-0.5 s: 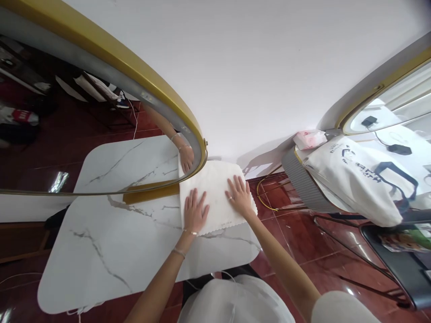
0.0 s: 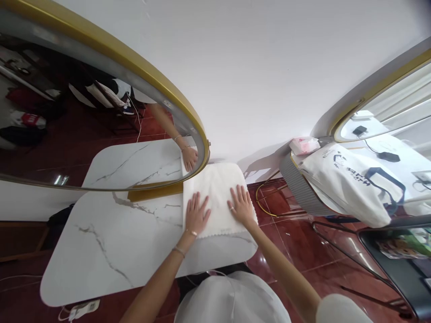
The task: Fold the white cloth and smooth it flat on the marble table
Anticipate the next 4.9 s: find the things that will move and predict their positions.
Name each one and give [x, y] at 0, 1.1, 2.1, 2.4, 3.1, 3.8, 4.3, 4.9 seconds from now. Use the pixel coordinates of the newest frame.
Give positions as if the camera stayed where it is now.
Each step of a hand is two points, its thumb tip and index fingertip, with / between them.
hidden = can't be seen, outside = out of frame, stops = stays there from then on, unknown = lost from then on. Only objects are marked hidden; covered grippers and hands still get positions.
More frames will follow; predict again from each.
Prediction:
white cloth: [218, 200] [214, 225] [162, 237] [176, 231] [125, 242] [138, 238] [90, 255] [120, 246]
left hand: [209, 210]/[208, 197] [180, 193]/[182, 190] [169, 204]/[156, 192] [188, 203]/[189, 190] [147, 212]/[147, 198] [166, 210]/[170, 197] [132, 219]/[136, 204] [122, 217]/[121, 206]
right hand: [230, 201]/[232, 189] [227, 239]/[229, 221] [168, 258]/[171, 233] [184, 250]/[185, 230] [128, 269]/[135, 241] [148, 258]/[149, 237] [93, 278]/[104, 250] [132, 233]/[131, 217]

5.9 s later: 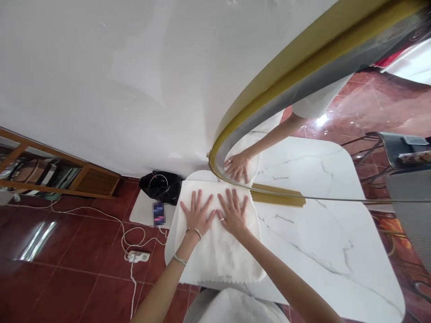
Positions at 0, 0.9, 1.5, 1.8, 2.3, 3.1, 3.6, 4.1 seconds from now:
white cloth: [215, 231] [206, 244] [251, 239] [216, 240] [253, 239] [295, 236] outside outside
left hand: [213, 210]/[212, 195] [187, 260]/[184, 245] [237, 237]/[242, 222] [201, 244]/[203, 227] [234, 235]/[236, 221] [282, 215]/[279, 214] unknown
right hand: [220, 210]/[219, 195] [195, 285]/[189, 250] [238, 267]/[243, 237] [211, 293]/[208, 253] [250, 274]/[246, 243] [279, 252]/[277, 230] outside outside

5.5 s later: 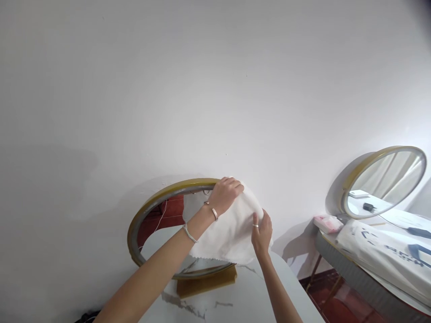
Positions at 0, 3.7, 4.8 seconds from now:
white cloth: [228, 226] [201, 255] [207, 215]
left hand: [238, 188]/[239, 192] [187, 271]/[177, 254] unknown

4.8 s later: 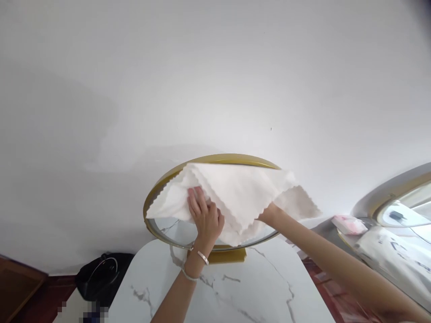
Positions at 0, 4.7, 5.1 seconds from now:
white cloth: [229, 196] outside outside
right hand: [233, 208]/[231, 197] outside/[333, 311] outside/[327, 320]

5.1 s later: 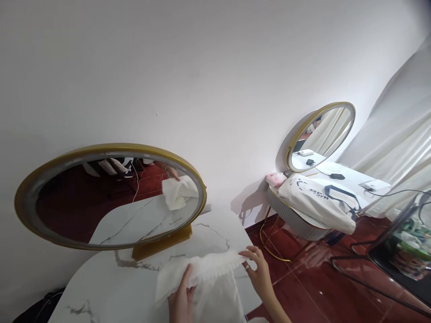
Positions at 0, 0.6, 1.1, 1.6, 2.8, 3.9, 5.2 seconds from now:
white cloth: [210, 283] [225, 281] [223, 290] [222, 293] [218, 289] [221, 266] [222, 272]
left hand: [189, 266]/[186, 268] [182, 277]/[175, 271] [169, 284]/[167, 281] [169, 285]/[167, 281] [162, 283]/[165, 275] [167, 310]/[168, 306] [206, 237]/[198, 227]
right hand: [243, 259]/[239, 256] [255, 245]/[255, 250] [250, 248]/[250, 249] [253, 260]/[254, 262] [255, 258]/[253, 259] [295, 238]/[288, 239] [216, 238]/[215, 226]

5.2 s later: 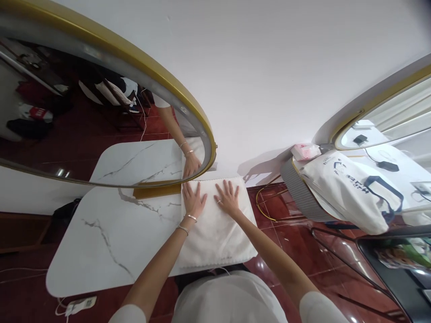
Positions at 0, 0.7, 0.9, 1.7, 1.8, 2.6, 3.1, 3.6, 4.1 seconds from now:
white cloth: [215, 224] [215, 216] [215, 218] [217, 219] [217, 220] [222, 211] [218, 227] [214, 225] [186, 227]
left hand: [205, 193]/[198, 182] [210, 195]/[208, 184] [210, 198]/[209, 186] [209, 230]/[207, 215] [209, 231]/[207, 215] [217, 224]/[214, 208] [199, 218]/[196, 211] [207, 202]/[205, 190] [183, 205]/[174, 193]
right hand: [216, 196]/[216, 184] [213, 194]/[214, 182] [220, 201]/[220, 189] [225, 223]/[227, 206] [225, 227]/[226, 210] [230, 224]/[234, 208] [227, 241]/[230, 223] [221, 237]/[223, 220] [191, 248]/[193, 226]

